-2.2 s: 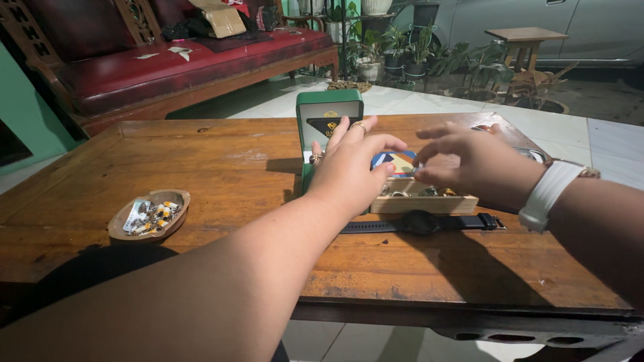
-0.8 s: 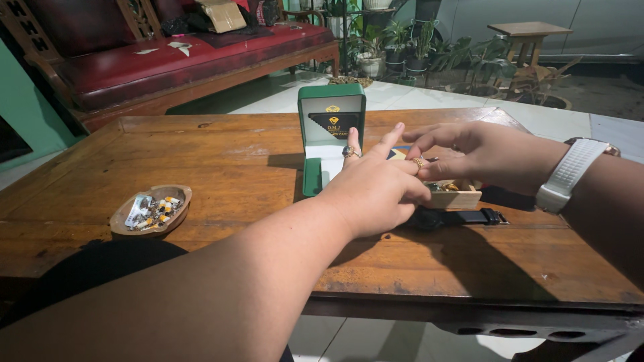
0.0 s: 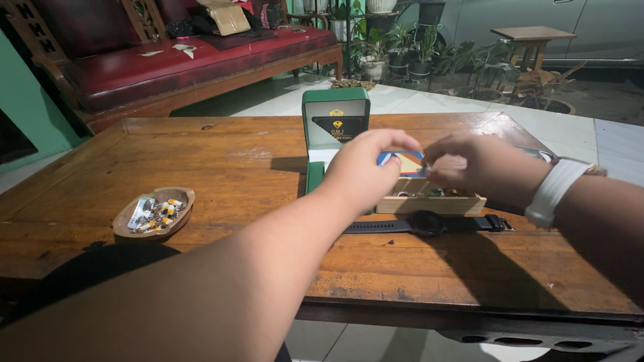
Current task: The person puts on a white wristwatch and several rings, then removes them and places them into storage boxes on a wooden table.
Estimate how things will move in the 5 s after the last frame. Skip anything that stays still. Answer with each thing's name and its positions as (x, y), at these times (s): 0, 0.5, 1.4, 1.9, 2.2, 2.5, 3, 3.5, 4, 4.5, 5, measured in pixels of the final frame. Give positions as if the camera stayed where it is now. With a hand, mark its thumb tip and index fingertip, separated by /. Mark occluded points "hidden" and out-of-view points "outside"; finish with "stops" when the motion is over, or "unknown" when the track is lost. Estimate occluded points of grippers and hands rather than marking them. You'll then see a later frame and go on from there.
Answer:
white wristwatch with rose-gold case: (558, 187) (524, 201) (537, 206) (537, 206) (554, 194) (554, 194) (556, 191) (537, 195) (550, 220) (561, 221) (575, 210)
ring with large orange stone: hidden hidden hidden hidden hidden hidden hidden (456, 139) (417, 177) (415, 178) (402, 157)
silver ring with dark stone: (359, 170) (362, 182) (391, 183) (396, 182) (407, 166) (408, 165) (413, 163) hidden hidden hidden hidden
left hand: (397, 162)/(412, 149) (329, 107)/(362, 117) (322, 94)/(383, 98) (319, 91)/(387, 91) (370, 117)/(389, 127) (399, 167)/(399, 151) (388, 168)/(385, 149) (395, 157)/(391, 146) (420, 194)/(424, 183) (421, 193)/(425, 183) (416, 171)/(410, 176)
right hand: (428, 181)/(424, 167) (418, 185)/(423, 178) (398, 190)/(384, 182) (401, 188)/(384, 181) (411, 173)/(403, 163) (405, 177)/(401, 154) (411, 172)/(417, 157) (414, 194)/(399, 174) (418, 255)/(395, 248) (415, 256)/(389, 249) (425, 227)/(415, 222)

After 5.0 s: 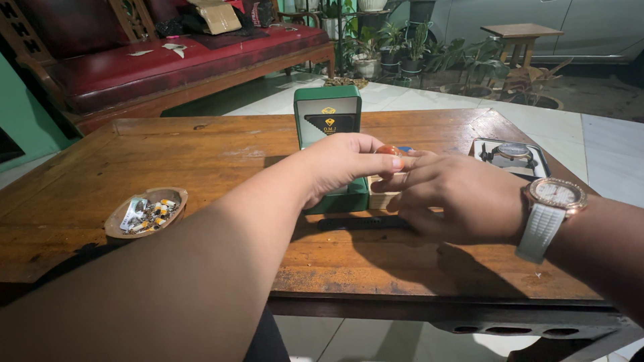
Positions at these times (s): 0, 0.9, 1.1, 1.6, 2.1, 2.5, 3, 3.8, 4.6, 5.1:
white wristwatch with rose-gold case: (553, 199) (559, 188) (566, 170) (509, 192) (510, 188) (511, 159) (504, 159) (491, 165) (505, 154) (505, 154)
ring with large orange stone: (388, 152) (409, 133) (433, 123) (399, 178) (392, 178) stops
left hand: (402, 164)/(397, 170) (401, 130)/(411, 155) (386, 113)/(396, 133) (374, 121)/(386, 139) (404, 152)/(404, 148) (505, 202)/(477, 183) (501, 178)/(482, 171) (497, 184)/(477, 173) (499, 175)/(474, 166) (469, 171)/(480, 163)
right hand: (411, 220)/(402, 215) (412, 157)/(413, 126) (432, 141)/(429, 119) (410, 186)/(395, 173) (405, 167)/(403, 153) (432, 112)/(423, 112) (432, 119)/(428, 116) (441, 122)/(426, 126) (452, 119)/(436, 126) (460, 118)/(451, 115)

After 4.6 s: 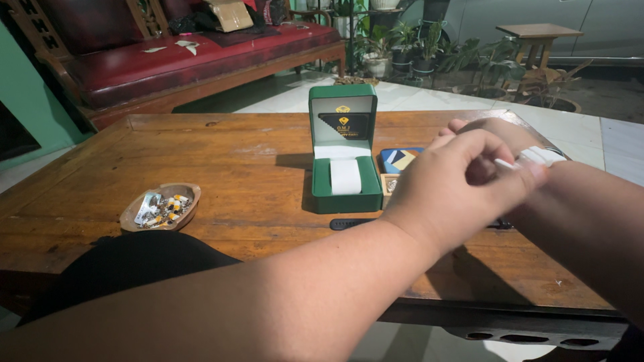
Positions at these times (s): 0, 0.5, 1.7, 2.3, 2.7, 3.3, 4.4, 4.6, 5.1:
white wristwatch with rose-gold case: (535, 158) (533, 158) (543, 157) (540, 161) (548, 158) (540, 171) (538, 158) (491, 181) (506, 181)
left hand: (529, 179)/(500, 169) (494, 174)/(505, 166) (508, 184)/(511, 174) (507, 189)/(522, 175) (523, 172)/(535, 169) (528, 211)/(529, 155) (531, 207)/(506, 176) (516, 207)/(482, 188) (468, 138)/(460, 125)
right hand: (473, 120)/(456, 127) (482, 120)/(472, 117) (501, 105)/(489, 94) (496, 105)/(485, 97) (490, 123)/(480, 118) (469, 126)/(473, 125) (474, 120)/(457, 120) (470, 116)/(450, 118) (443, 104)/(417, 119)

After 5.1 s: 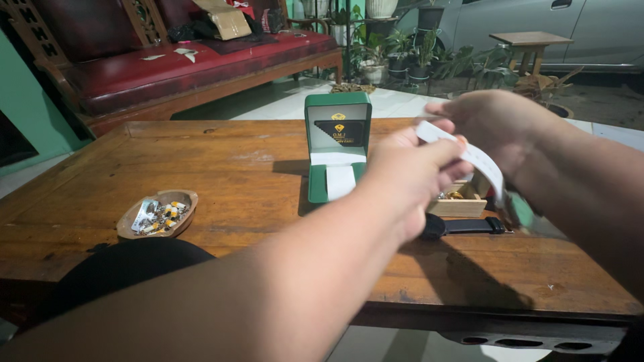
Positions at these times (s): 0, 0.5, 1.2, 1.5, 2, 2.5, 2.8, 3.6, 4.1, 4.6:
white wristwatch with rose-gold case: (498, 186) (434, 160) (427, 159) (421, 142) (465, 155) (426, 131) (418, 132) (420, 136) (422, 144) (415, 145)
left hand: (460, 144)/(452, 131) (366, 116)/(355, 97) (413, 143)/(418, 148) (398, 132)/(401, 140) (463, 157)/(466, 178) (437, 153)/(439, 133) (425, 162)/(418, 126) (427, 169)/(412, 127) (431, 177)/(414, 142) (407, 139)/(415, 143)
right hand: (436, 111)/(411, 125) (429, 129)/(398, 156) (422, 160)/(405, 137) (430, 158)/(417, 158) (476, 116)/(451, 136) (461, 138)/(446, 132) (442, 158)/(406, 142) (440, 165)/(405, 149) (433, 152)/(414, 154) (421, 150)/(401, 151)

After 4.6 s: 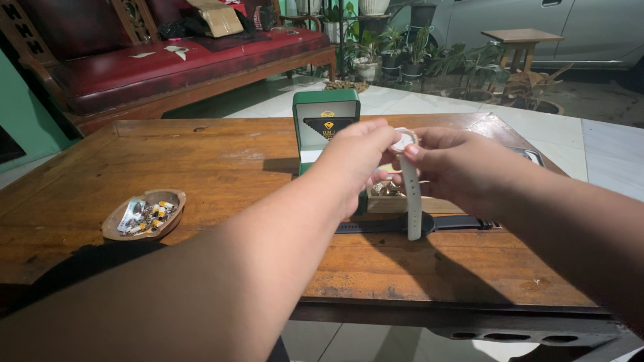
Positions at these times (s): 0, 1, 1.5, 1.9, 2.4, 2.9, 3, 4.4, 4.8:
white wristwatch with rose-gold case: (404, 141) (393, 132) (395, 134) (394, 131) (394, 124) (385, 128) (382, 124) (394, 183) (392, 190)
white watch cushion: hidden (333, 181) (333, 173) (340, 149) (378, 145) (381, 155) (383, 151) (402, 161) (400, 167)
left hand: (395, 135)/(403, 138) (329, 201)/(326, 158) (334, 196)/(329, 155) (343, 181)/(339, 126) (399, 174)/(376, 141) (380, 122)/(370, 124) (381, 113)/(381, 109) (397, 128)/(413, 133) (386, 119)/(412, 135)
right hand: (409, 146)/(390, 147) (410, 153)/(394, 124) (412, 153)/(395, 127) (413, 152)/(398, 122) (418, 147)/(401, 112) (402, 154)/(394, 115) (398, 155)/(387, 134) (429, 123)/(417, 130) (423, 134)/(410, 139)

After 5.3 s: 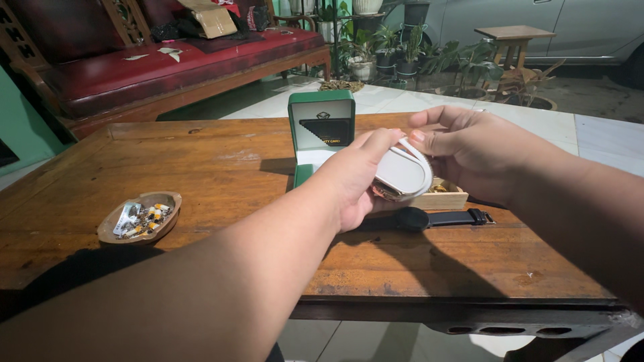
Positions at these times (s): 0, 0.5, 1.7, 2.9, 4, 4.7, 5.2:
white wristwatch with rose-gold case: (388, 190) (392, 196) (396, 125) (380, 181) (323, 189) (329, 189) hidden
white watch cushion: (401, 172) (405, 177) (402, 158) (390, 157) (331, 190) (332, 189) hidden
left hand: (397, 132)/(406, 140) (411, 139)/(406, 140) (417, 131)/(410, 110) (357, 118)/(392, 145) (344, 166)/(317, 172) (335, 174)/(319, 173) (350, 166)/(340, 136)
right hand: (418, 134)/(409, 125) (414, 143)/(407, 138) (433, 117)/(433, 115) (391, 199)/(389, 156) (420, 135)/(409, 143) (463, 146)/(460, 137) (500, 167)/(497, 153)

